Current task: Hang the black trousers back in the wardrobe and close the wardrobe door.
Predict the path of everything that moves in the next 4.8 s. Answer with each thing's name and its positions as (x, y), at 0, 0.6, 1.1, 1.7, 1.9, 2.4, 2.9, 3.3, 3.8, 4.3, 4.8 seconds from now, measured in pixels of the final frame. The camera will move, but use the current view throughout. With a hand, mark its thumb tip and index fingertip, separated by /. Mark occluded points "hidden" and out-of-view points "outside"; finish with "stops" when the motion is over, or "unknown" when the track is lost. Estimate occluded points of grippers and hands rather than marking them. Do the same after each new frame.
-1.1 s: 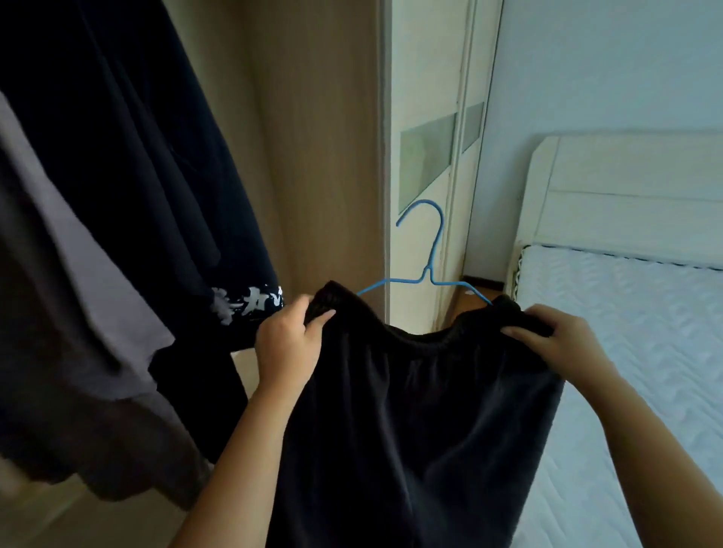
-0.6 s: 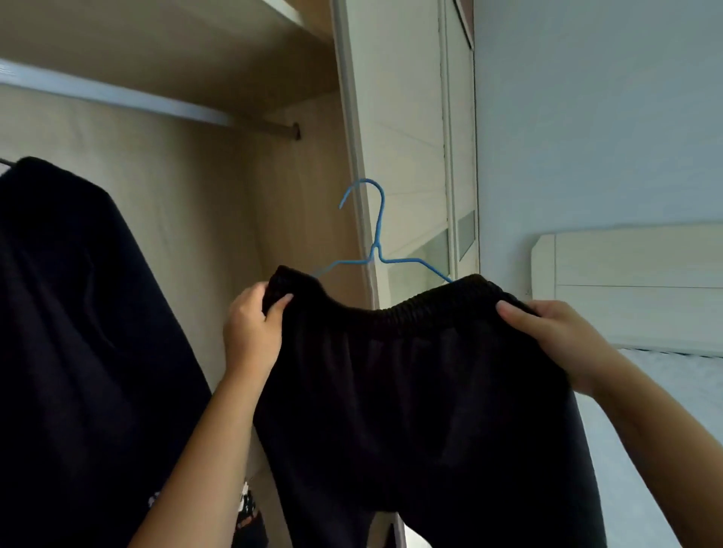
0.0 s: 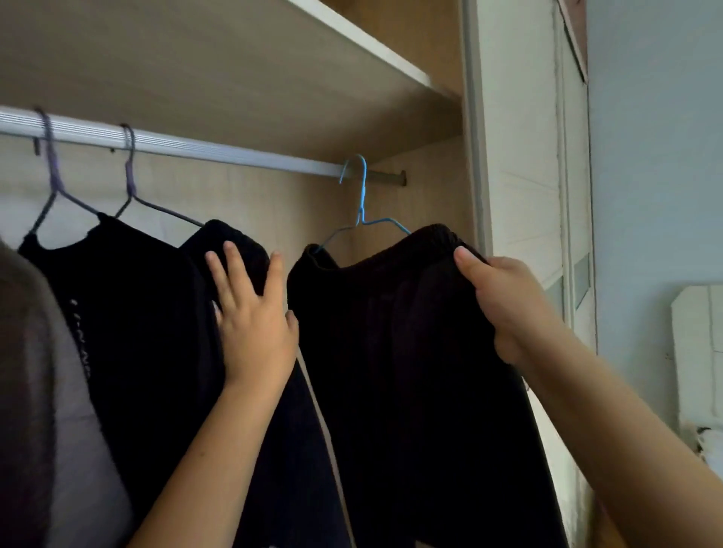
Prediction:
black trousers on a blue hanger: (407, 384) (276, 317) (249, 331) (254, 354) (258, 361) (269, 385) (269, 385) (269, 385) (269, 385) (269, 385) hidden
white sliding wardrobe door: (525, 254) (525, 254) (525, 254) (525, 254) (525, 254) (525, 254) (524, 295) (516, 294) (494, 346) (442, 446) outside
left hand: (285, 313)/(272, 251) (207, 323)/(205, 254) (194, 325)/(193, 264) (187, 344)/(163, 273) (192, 369)/(184, 297) (343, 393)/(342, 354) (304, 379)/(294, 326) (320, 387)/(307, 341) (294, 484)/(286, 439) outside unknown
right hand: (452, 247)/(440, 276) (293, 190)/(295, 215) (253, 217)/(249, 242) (255, 271)/(258, 261) (267, 301)/(271, 285) (428, 339)/(426, 320) (474, 329)/(500, 314) (465, 335)/(493, 326) (400, 379)/(442, 354) (239, 516)/(330, 449) outside

